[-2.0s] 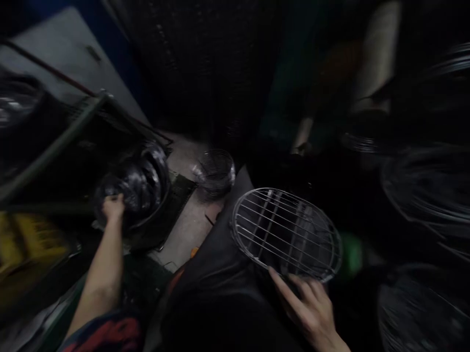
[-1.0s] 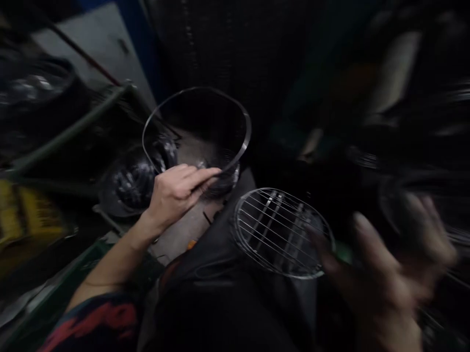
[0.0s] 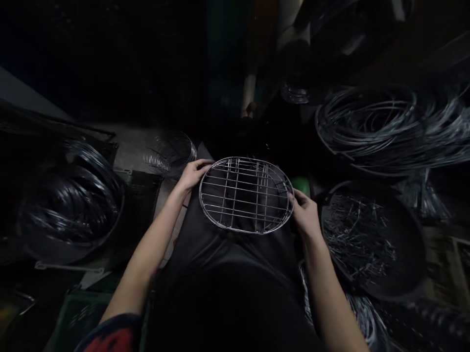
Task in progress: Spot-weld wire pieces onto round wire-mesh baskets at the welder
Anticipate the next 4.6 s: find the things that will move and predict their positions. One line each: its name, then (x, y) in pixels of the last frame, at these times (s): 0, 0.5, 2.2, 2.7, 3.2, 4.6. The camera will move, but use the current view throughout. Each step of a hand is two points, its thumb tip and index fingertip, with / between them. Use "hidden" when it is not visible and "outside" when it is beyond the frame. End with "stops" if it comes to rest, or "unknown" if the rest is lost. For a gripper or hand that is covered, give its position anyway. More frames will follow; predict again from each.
oval wire-mesh basket: (246, 198) (248, 198) hidden hidden (264, 176) (260, 141)
left hand: (212, 166)/(214, 164) (208, 180)/(208, 171) unknown
right hand: (287, 193)/(284, 188) (282, 199)/(280, 191) (332, 210)/(330, 204) (347, 204)/(353, 206) unknown

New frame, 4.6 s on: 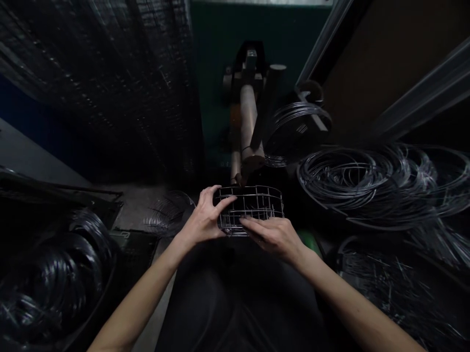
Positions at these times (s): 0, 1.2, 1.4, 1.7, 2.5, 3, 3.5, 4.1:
oval wire-mesh basket: (250, 210) (236, 198) (238, 196) (238, 196) (236, 186) (244, 217) (247, 210) (244, 207)
short wire pieces: (243, 214) (240, 191) (241, 189) hidden hidden (255, 242) (243, 210) (241, 204)
left hand: (231, 228)/(235, 197) (224, 207)/(231, 175) (225, 206)/(232, 174) (226, 204)/(232, 173) (216, 200)/(196, 165) (232, 236)/(233, 199) (238, 229)/(234, 195) (236, 222)/(234, 188)
right hand: (249, 228)/(240, 221) (242, 201)/(239, 196) (242, 199)/(239, 193) (255, 196)/(253, 194) (290, 251)/(286, 259) (259, 244)/(257, 240) (249, 225)/(240, 216) (250, 218)/(237, 209)

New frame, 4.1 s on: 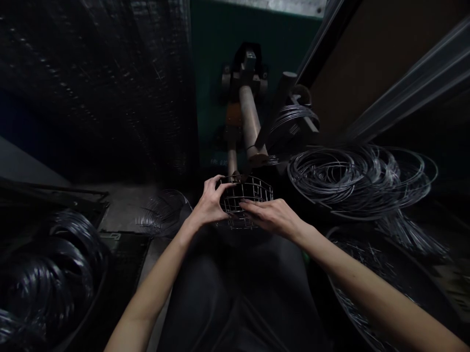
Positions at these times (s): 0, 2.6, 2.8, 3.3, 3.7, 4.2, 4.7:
oval wire-mesh basket: (245, 202) (244, 208) (248, 217) (244, 208) (242, 202) (240, 202) (235, 196)
short wire pieces: hidden (338, 249) (274, 237) (244, 211) (241, 202) (240, 197) (240, 187)
left hand: (236, 217)/(234, 184) (231, 231)/(215, 188) (241, 235)/(239, 200) (237, 225)/(234, 197) (235, 218)/(233, 190) (234, 213)/(233, 185) (234, 203)/(231, 174)
right hand: (250, 213)/(238, 204) (342, 254)/(336, 251) (284, 241)/(281, 243) (247, 224)/(240, 215) (247, 215)/(239, 207) (246, 210)/(238, 201) (246, 196)/(240, 190)

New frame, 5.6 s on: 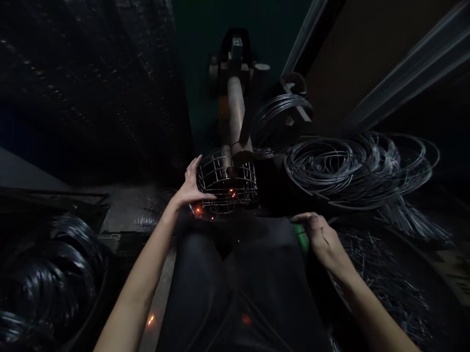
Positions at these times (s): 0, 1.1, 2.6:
oval wire-mesh basket: (224, 186) (226, 201) (226, 191)
short wire pieces: hidden (236, 199) (239, 182)
left hand: (219, 196)/(204, 154) (230, 216)/(228, 185) (228, 201)/(225, 168)
right hand: (307, 215)/(292, 222) (245, 215)/(234, 203) (243, 189)/(239, 186)

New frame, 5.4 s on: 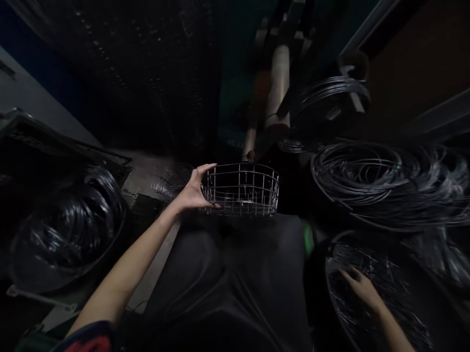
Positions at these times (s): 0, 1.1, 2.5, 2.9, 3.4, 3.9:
oval wire-mesh basket: (239, 190) (253, 201) (253, 181) (254, 180) (249, 180) (244, 172)
short wire pieces: hidden (254, 208) (251, 181) (252, 178) (251, 176) (256, 169)
left hand: (220, 209)/(213, 165) (243, 216)/(247, 190) (240, 195)/(245, 166) (239, 192)/(245, 164) (239, 188)/(244, 160) (238, 177)/(244, 148)

